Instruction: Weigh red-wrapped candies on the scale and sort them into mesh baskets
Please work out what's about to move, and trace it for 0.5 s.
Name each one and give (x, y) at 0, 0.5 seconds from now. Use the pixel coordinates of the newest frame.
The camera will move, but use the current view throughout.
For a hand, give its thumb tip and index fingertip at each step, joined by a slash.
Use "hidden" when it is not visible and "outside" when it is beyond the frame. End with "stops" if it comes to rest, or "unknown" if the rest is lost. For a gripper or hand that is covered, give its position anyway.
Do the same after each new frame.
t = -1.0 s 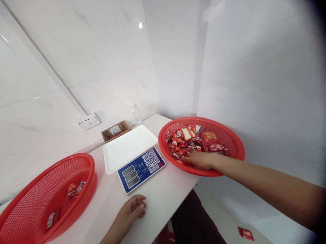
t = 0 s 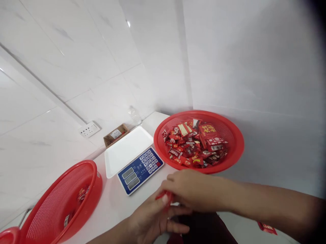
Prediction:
small red-wrapped candy: (166, 197) (149, 214)
left hand: (167, 196)/(177, 189) (156, 191)/(161, 195)
right hand: (174, 199)/(168, 196) (163, 213)/(140, 198)

